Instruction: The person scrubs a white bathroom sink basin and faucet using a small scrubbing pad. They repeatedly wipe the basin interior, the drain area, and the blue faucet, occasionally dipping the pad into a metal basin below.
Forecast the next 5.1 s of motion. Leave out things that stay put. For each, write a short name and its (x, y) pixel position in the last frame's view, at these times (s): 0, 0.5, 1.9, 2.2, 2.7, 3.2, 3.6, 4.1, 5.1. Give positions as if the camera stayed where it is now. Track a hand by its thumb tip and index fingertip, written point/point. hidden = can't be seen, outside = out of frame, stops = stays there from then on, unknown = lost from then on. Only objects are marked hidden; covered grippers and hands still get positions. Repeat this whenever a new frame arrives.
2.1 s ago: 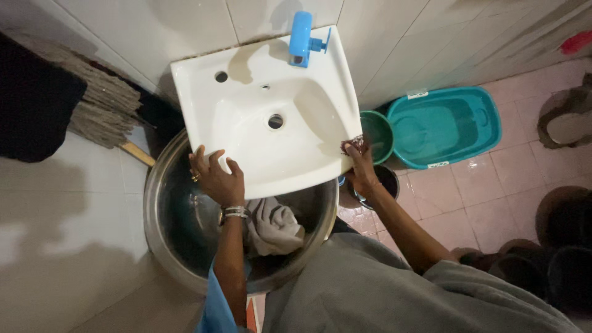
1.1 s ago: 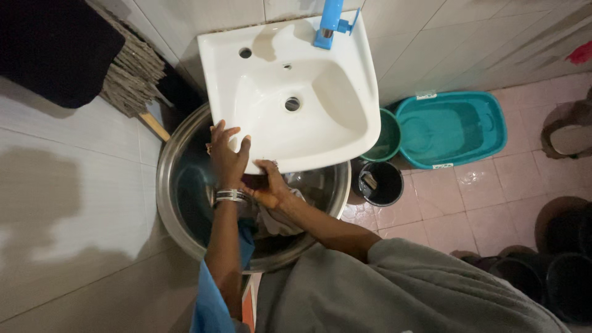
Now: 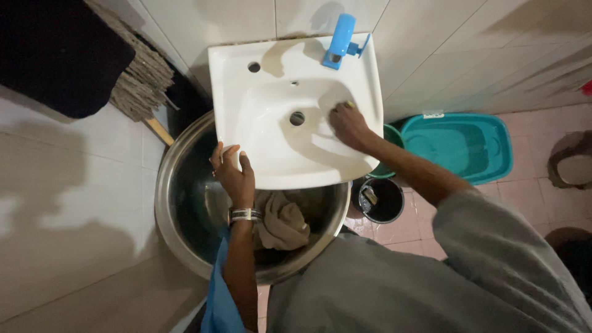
dark maroon scrubbing pad: (335, 115) (310, 50) (232, 89) (231, 154) (300, 179) (320, 175) hidden hidden (380, 167)
left hand: (243, 155)/(237, 148) (242, 156)/(234, 150) (190, 216)/(192, 203) (186, 208)/(186, 194) (220, 184)/(218, 171) (270, 173)/(267, 161) (274, 180)/(275, 170) stops
right hand: (338, 125)/(337, 119) (284, 82)/(307, 57) (215, 123)/(219, 101) (231, 188)/(226, 179) (303, 210)/(297, 205) (315, 194)/(306, 177) (373, 167)/(366, 162) (301, 169)/(279, 165) (374, 164)/(393, 155)

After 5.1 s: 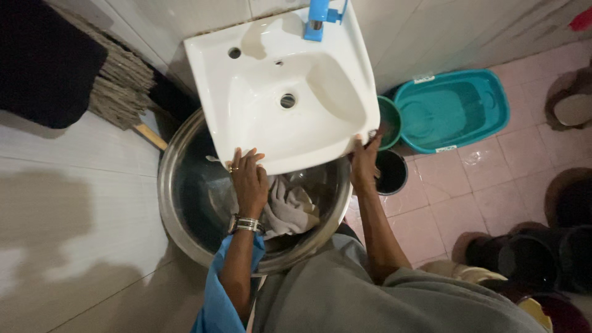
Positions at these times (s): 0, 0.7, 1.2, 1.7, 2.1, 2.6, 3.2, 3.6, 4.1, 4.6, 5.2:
dark maroon scrubbing pad: (369, 139) (345, 36) (323, 108) (319, 135) (300, 89) (244, 118) (306, 95) (220, 117) (199, 64) (258, 40) (260, 42)
left hand: (260, 166)/(262, 156) (260, 164)/(261, 155) (257, 165)/(255, 152) (258, 163)/(259, 153) (256, 163)/(255, 151) (237, 147)/(234, 133) (241, 148)/(242, 139) (234, 145)/(216, 129) (234, 140)/(217, 124) (234, 141)/(221, 126) (238, 139)/(230, 126)
right hand: (362, 136)/(381, 124) (321, 58)/(329, 28) (328, 97)/(318, 93) (323, 154)/(323, 140) (308, 119)/(308, 96) (242, 147)/(238, 124) (304, 118)/(305, 92) (232, 163)/(215, 137) (210, 90)/(194, 69) (268, 64)/(253, 36) (264, 71)/(253, 44)

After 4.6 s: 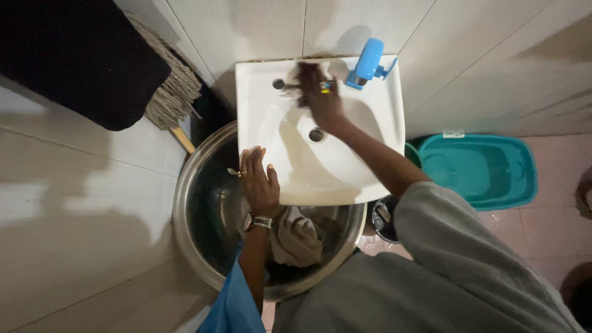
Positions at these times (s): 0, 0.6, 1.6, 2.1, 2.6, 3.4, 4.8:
dark maroon scrubbing pad: (308, 77) (309, 78) (300, 83) (343, 91) (355, 105) (373, 91) (284, 132)
right hand: (312, 99)/(305, 72) (306, 104)/(303, 79) (298, 105)/(293, 76) (351, 117)/(344, 95) (354, 112)/(371, 84) (375, 97)/(377, 84) (283, 140)/(282, 128)

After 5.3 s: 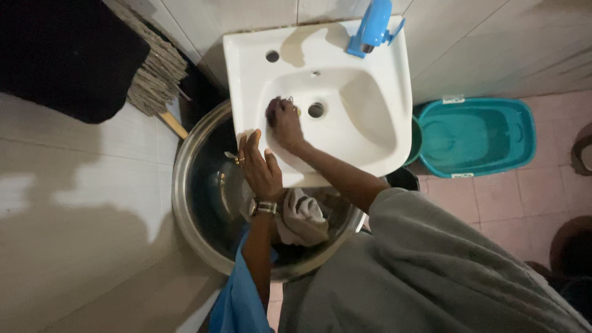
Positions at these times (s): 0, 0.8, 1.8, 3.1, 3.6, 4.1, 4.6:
dark maroon scrubbing pad: (275, 110) (293, 130) (244, 59) (244, 75) (274, 48) (338, 48) (368, 56)
left hand: (265, 148)/(255, 131) (267, 152)/(255, 135) (261, 137)/(250, 118) (254, 136)/(243, 119) (263, 135)/(249, 118) stops
right hand: (275, 119)/(274, 104) (290, 160)/(285, 151) (251, 79)/(239, 59) (244, 100)/(237, 78) (290, 80)/(272, 56) (340, 84)/(338, 60) (368, 57)/(375, 31)

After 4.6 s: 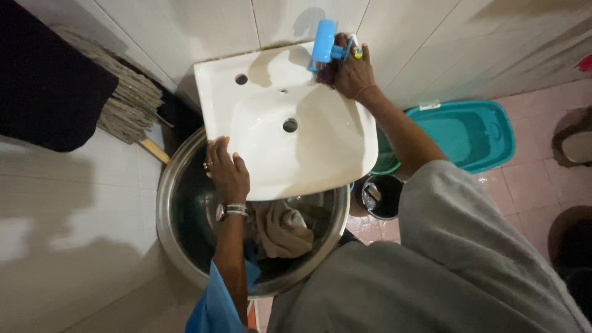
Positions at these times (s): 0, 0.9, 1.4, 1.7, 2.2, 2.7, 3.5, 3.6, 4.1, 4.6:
dark maroon scrubbing pad: (328, 71) (346, 140) (320, 109) (326, 159) (302, 115) (295, 173) (287, 179) (324, 164) (295, 115) (259, 176)
right hand: (328, 72)/(331, 49) (354, 143)/(345, 135) (319, 130)/(314, 124) (331, 153)/(334, 155) (315, 123)/(309, 119) (293, 179)/(296, 178) (286, 189)/(279, 183) (327, 180)/(316, 171) (282, 135)/(285, 110) (259, 189)/(245, 182)

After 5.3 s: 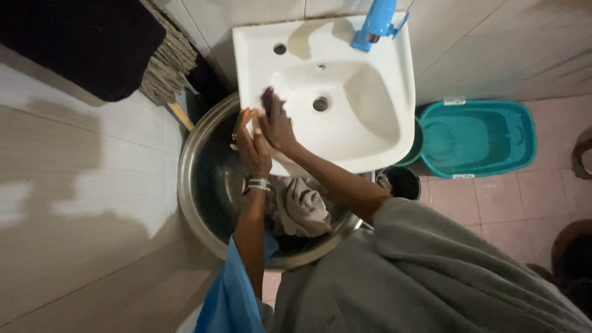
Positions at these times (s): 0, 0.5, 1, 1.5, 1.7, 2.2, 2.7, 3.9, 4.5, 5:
dark maroon scrubbing pad: (269, 98) (357, 133) (293, 151) (340, 105) (323, 95) (285, 152) (271, 149) (297, 120) (254, 92) (257, 49)
left hand: (255, 127)/(246, 108) (262, 130)/(255, 112) (261, 128)/(254, 111) (263, 128)/(254, 111) (262, 126)/(254, 109) (262, 126)/(254, 108) (251, 124)/(246, 105) (265, 132)/(256, 113) (270, 127)/(256, 106) (278, 111)/(269, 82)
right hand: (260, 114)/(272, 94) (355, 149)/(348, 138) (293, 165)/(281, 155) (346, 121)/(339, 99) (320, 114)/(321, 89) (292, 166)/(280, 149) (274, 181)/(265, 159) (286, 139)/(290, 118) (254, 111)/(243, 95) (271, 74)/(256, 51)

